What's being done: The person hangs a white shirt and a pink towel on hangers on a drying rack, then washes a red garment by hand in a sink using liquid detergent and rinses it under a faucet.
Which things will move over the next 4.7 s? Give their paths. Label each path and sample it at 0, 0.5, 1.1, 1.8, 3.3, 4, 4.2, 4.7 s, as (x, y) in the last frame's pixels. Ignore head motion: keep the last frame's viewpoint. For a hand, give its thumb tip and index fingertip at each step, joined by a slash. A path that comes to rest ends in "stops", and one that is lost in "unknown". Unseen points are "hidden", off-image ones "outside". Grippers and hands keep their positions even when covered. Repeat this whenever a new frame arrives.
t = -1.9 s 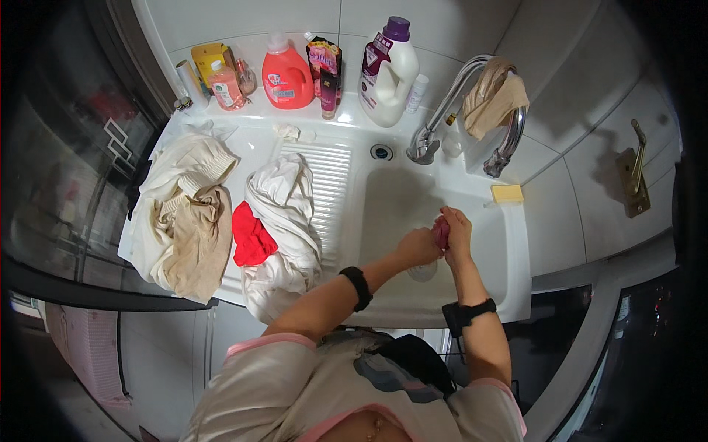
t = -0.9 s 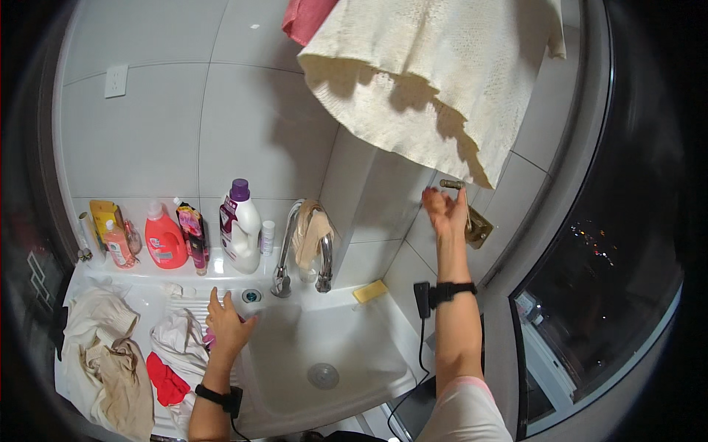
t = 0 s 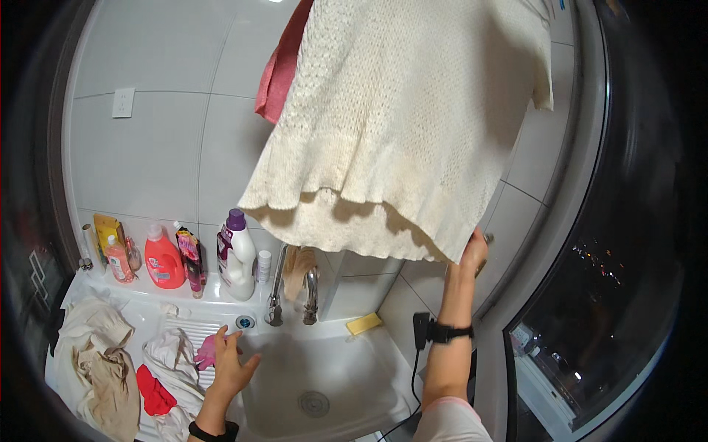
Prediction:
brass crank handle: (486, 240) (461, 283) hidden hidden hidden hidden hidden hidden
white knit shirt on a black hanger: (404, 127) (404, 127) (404, 127) (404, 127) (404, 127) (404, 127) (404, 127) (421, 110)
beige garment: (111, 392) (111, 392) (111, 392) (111, 392) (80, 378) (108, 377) (109, 361) (71, 384)
left hand: (257, 360)/(238, 334) (254, 378)/(237, 358) (248, 402)/(231, 382) (213, 400)/(197, 379) (84, 348)/(93, 328) (126, 372)/(116, 358) (123, 357)/(118, 354) (130, 122)/(134, 98)
right hand: (473, 224)/(467, 225) (456, 289)/(456, 295) (427, 296)/(419, 292) (443, 258)/(435, 245) (112, 355)/(103, 352) (134, 386)/(136, 371) (115, 379)/(125, 360) (333, 277)/(353, 255)

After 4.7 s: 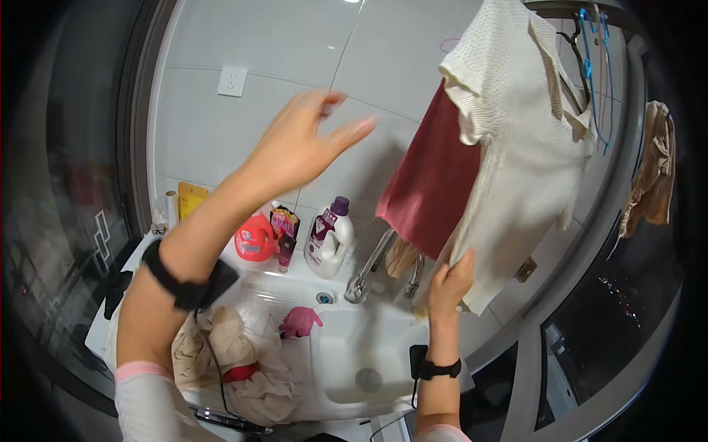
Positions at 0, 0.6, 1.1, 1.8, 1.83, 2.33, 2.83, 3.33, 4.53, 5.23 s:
white knit shirt on a black hanger: (520, 155) (517, 156) (518, 134) (542, 157) (541, 155) (516, 151) (473, 173) (464, 144) (470, 165) (406, 278)
left hand: (360, 124)/(334, 97) outside/(495, 4) outside/(480, 2) (513, 56)/(505, 78) (514, 60)/(505, 82) (515, 32)/(500, 7) (518, 21)/outside (494, 7)/outside (546, 74)/(506, 5) (456, 103)/(427, 60)
right hand: (445, 262)/(463, 247) (436, 279)/(451, 260) (444, 294)/(458, 287) (496, 273)/(517, 263) (517, 257)/(540, 243) (558, 66)/(550, 65) (541, 49)/(542, 43) (569, 68)/(582, 81) (569, 120)/(571, 134) (511, 280)/(501, 281)

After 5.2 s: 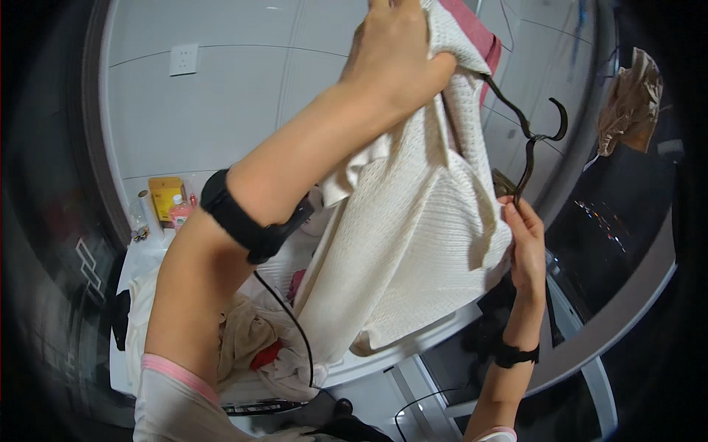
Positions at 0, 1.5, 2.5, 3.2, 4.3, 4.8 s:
white knit shirt on a black hanger: (409, 215) (577, 429) hidden hidden hidden hidden

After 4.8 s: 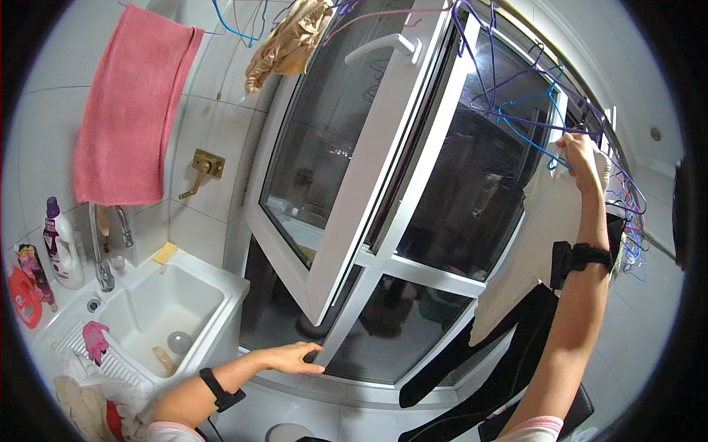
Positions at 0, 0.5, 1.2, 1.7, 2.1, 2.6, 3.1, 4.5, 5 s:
pink towel: (131, 110) (131, 110) (131, 110) (137, 103) (113, 104) (104, 103) (117, 104) (172, 206) (203, 309)
blue hanger: (537, 124) (553, 165) (354, 249) (147, 123) outside outside outside outside hidden
left hand: (325, 372)/(323, 349) (319, 378)/(317, 357) (191, 235)/(167, 214) (89, 156)/(88, 162) (68, 151)/(67, 156) (65, 168)/(61, 157) (70, 173)/(69, 171) (153, 157)/(166, 147) (132, 275)/(159, 235)
right hand: (568, 134)/(563, 145) (569, 197)/(564, 201) (413, 356)/(409, 360) (197, 194)/(190, 208) (211, 25)/(199, 34) outside/(202, 1) (165, 93)/(163, 103) (195, 272)/(173, 261) (338, 331)/(304, 309)

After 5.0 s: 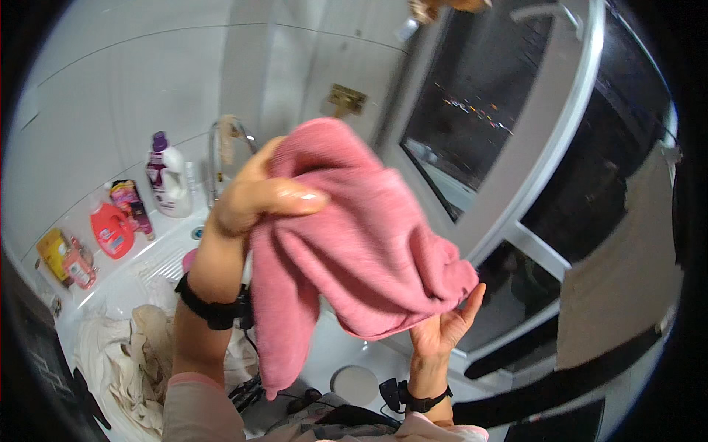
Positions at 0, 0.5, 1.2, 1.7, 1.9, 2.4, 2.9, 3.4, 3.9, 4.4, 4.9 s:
pink towel: (348, 243) outside hidden hidden hidden hidden hidden hidden hidden (574, 437) (617, 378)
left hand: (310, 201)/(344, 158) (349, 387)/(347, 360) outside/(546, 434) outside/(545, 434) outside/(559, 441) outside/(581, 430) (589, 426)/(587, 428) outside (544, 437)/(538, 438) (599, 405)/(594, 411) (644, 353)/(644, 355)
right hand: (480, 283)/(450, 255) outside/(512, 437) unknown

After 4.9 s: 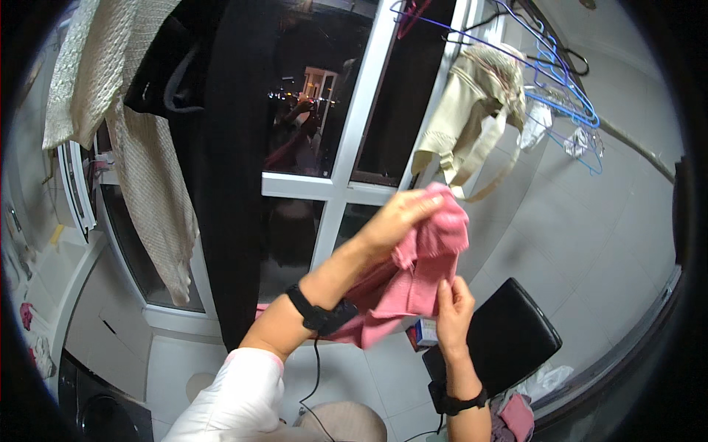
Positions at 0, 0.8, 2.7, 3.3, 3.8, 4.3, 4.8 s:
pink towel: (415, 271) (335, 177) (380, 159) (417, 148) (387, 131) (446, 181) (443, 125)
red hanger: (413, 15) outside outside outside stops
left hand: (440, 200)/(455, 205) (339, 142)/(337, 119) outside (421, 66)/(409, 56) (373, 48)/(391, 47) (407, 5)/(396, 7) outside
right hand: (442, 281)/(438, 282) outside (434, 100)/(437, 93) (457, 102)/(472, 104) (440, 48)/(437, 35) (541, 14)/outside (539, 37)/(561, 32)

